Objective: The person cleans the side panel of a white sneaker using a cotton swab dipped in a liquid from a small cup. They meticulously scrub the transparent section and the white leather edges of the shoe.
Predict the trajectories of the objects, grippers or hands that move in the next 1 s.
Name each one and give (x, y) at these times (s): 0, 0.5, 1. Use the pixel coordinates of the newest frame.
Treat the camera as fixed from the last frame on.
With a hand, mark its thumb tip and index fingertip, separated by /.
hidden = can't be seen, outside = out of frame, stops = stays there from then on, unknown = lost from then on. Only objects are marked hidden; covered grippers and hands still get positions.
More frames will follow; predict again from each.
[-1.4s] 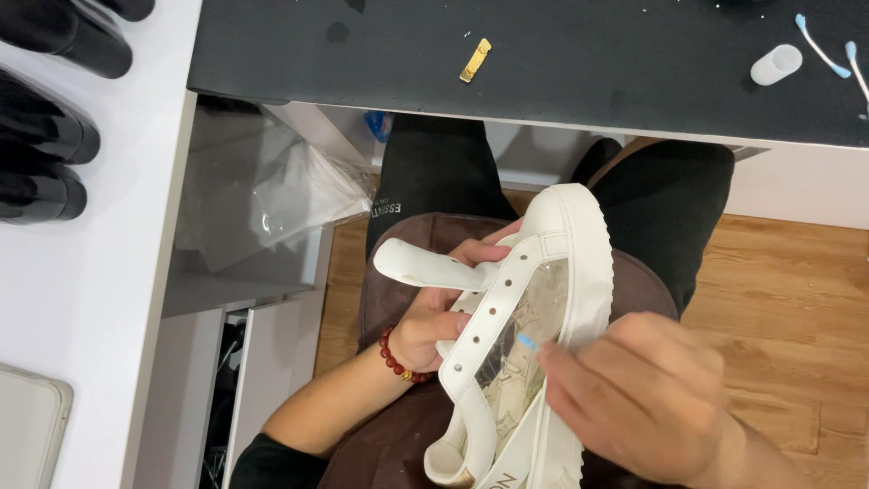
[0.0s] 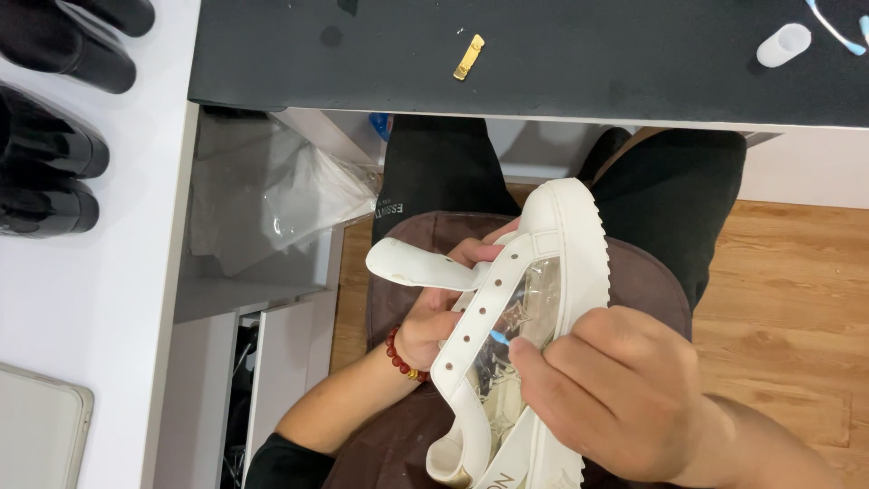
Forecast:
blue-tipped cotton swab: (505, 341) (520, 330) (526, 337)
right hand: (533, 360)/(519, 338) (536, 364)/(530, 337) (548, 358)/(542, 340)

